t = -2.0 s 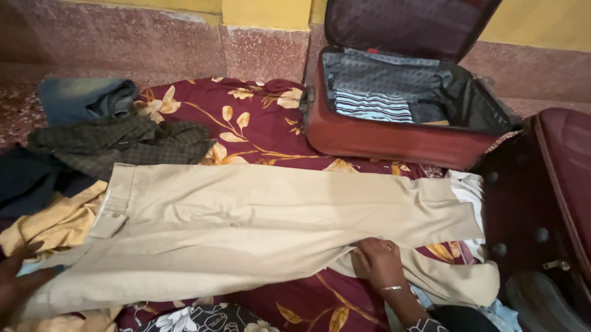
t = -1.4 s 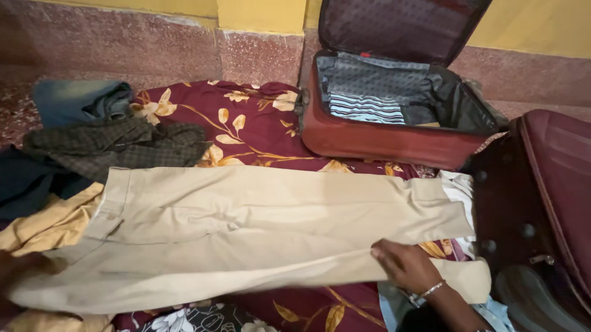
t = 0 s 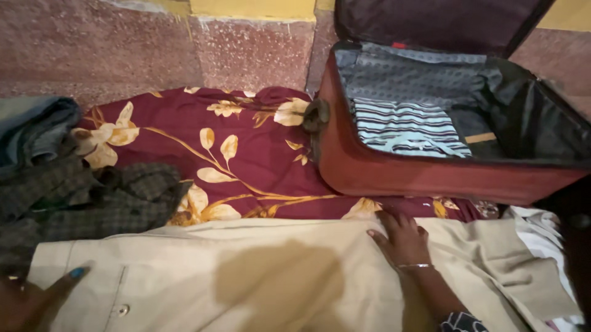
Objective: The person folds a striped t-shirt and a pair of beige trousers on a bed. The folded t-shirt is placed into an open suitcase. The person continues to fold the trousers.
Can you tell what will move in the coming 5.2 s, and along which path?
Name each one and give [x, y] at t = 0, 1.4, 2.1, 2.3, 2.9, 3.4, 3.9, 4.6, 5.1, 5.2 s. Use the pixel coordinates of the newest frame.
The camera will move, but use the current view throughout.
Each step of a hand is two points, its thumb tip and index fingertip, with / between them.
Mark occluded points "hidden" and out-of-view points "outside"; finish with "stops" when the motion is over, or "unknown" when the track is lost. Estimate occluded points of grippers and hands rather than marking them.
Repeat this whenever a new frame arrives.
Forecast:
beige trousers: [291, 281] [306, 304] [337, 307] [332, 310] [333, 309] [335, 312] [332, 317] [325, 322] [336, 322] [339, 322]
left hand: [73, 276]/[56, 268] [95, 272]/[74, 252] [184, 293]/[171, 257] [220, 307]/[211, 267] [222, 309]/[208, 269] [241, 322]/[234, 285] [238, 324]/[231, 286] [238, 329]/[233, 289] stops
right hand: [370, 233]/[381, 215] outside [355, 285]/[354, 254] [328, 294]/[325, 260] [305, 300]/[315, 260] [277, 326]/[284, 285] [378, 302]/[390, 268] outside/[335, 305] outside/[311, 293] outside/[276, 291]

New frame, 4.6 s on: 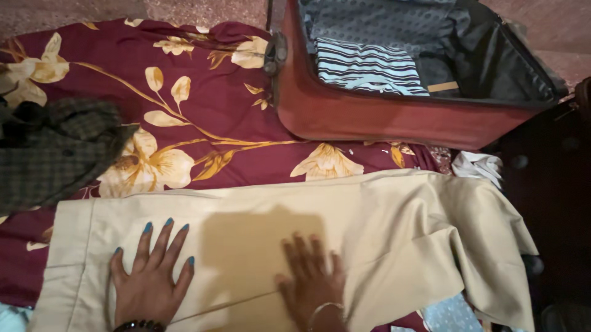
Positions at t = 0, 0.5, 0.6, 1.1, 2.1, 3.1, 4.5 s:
beige trousers: [277, 254] [287, 253] [290, 252] [289, 247] [295, 257] [178, 279] [262, 251]
left hand: [189, 264]/[182, 227] [193, 264]/[186, 228] [193, 265]/[185, 228] [193, 263]/[183, 229] [132, 265]/[103, 232] [12, 257]/outside [225, 244]/[208, 210]
right hand: [280, 278]/[288, 240] [255, 268]/[264, 230] [221, 270]/[228, 228] [265, 231]/[274, 197] [269, 267]/[275, 227] outside [446, 208]/[466, 197]

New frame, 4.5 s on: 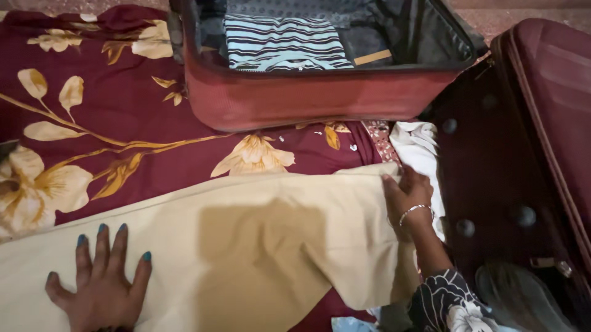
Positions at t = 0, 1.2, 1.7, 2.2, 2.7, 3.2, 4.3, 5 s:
beige trousers: [189, 263] [195, 260] [198, 258] [201, 252] [204, 252] [203, 248] [204, 234] [220, 228]
left hand: [148, 262]/[120, 228] [145, 270]/[115, 236] [146, 270]/[117, 236] [144, 267]/[115, 234] [145, 266]/[116, 232] [149, 268]/[122, 236] [72, 234]/[59, 233] [225, 237]/[206, 200]
right hand: [385, 180]/[404, 166] [352, 199]/[366, 199] [366, 174]/[365, 165] [378, 169]/[374, 155] [402, 176]/[399, 170] [407, 130]/[408, 126] [348, 143]/[342, 137] [333, 197]/[334, 166]

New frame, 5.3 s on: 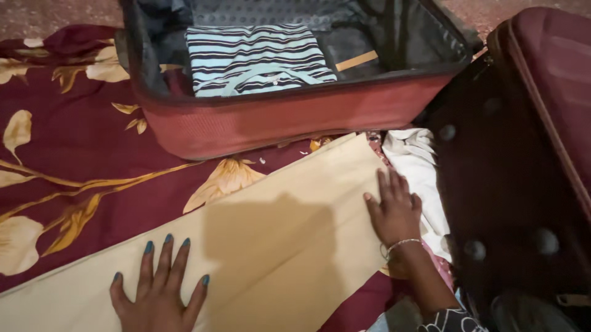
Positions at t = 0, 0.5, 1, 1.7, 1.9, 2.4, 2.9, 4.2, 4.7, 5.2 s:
beige trousers: [203, 272] [202, 268] [205, 268] [212, 263] [213, 263] [210, 264] [207, 264] [212, 265] [214, 264] [217, 255]
right hand: [367, 198]/[382, 172] [393, 182]/[403, 170] [367, 208]/[365, 186] [410, 201]/[410, 203] [405, 202]/[400, 200] [424, 200]/[414, 197] [410, 195]/[401, 188] [422, 212]/[423, 210] [387, 196]/[392, 172] [376, 145]/[384, 139]

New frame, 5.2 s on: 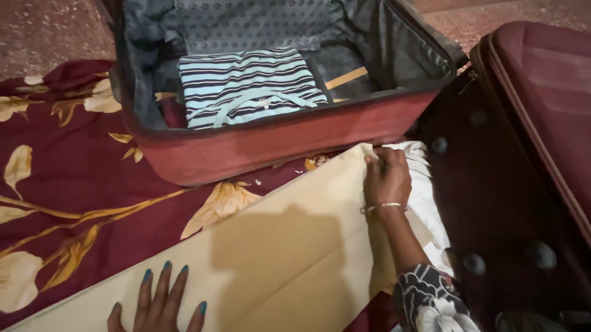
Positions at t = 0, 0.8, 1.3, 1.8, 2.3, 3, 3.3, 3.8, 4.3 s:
beige trousers: [208, 281] [209, 286] [211, 288] [188, 299] [169, 312] [185, 299] [183, 299] [175, 306] [164, 315]
left hand: [199, 304]/[177, 270] [195, 304]/[176, 268] [199, 302]/[177, 268] [200, 304]/[181, 266] [232, 263]/[214, 233] [270, 236]/[244, 207] [310, 270]/[288, 230] [312, 281]/[282, 234] [296, 284]/[278, 246]
right hand: [366, 163]/[373, 156] [382, 215]/[400, 221] [394, 220]/[398, 218] [351, 249]/[351, 230] [319, 307]/[308, 276] [359, 297]/[352, 272] [345, 297]/[329, 257] [344, 260]/[344, 238] [341, 269]/[343, 251]

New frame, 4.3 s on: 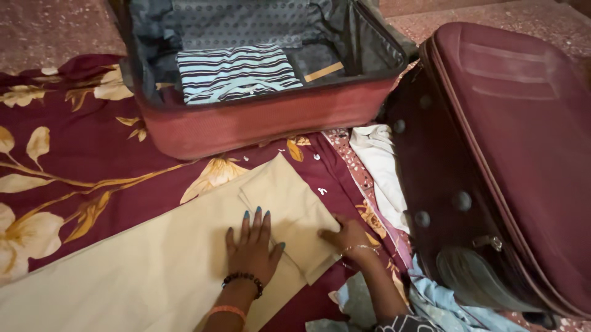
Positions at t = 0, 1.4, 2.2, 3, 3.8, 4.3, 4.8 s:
beige trousers: [166, 269] outside outside outside [163, 289] [97, 328] [98, 324]
left hand: [282, 245]/[266, 213] [152, 273]/[142, 246] [155, 290]/[113, 266] [178, 314]/[158, 281] [281, 272]/[269, 239] [166, 251]/[194, 245] [180, 257]/[172, 228]
right hand: [320, 232]/[323, 218] outside [246, 285]/[255, 266] [234, 256]/[236, 247] [337, 219]/[337, 213] [218, 308]/[205, 273] [219, 321]/[212, 293]

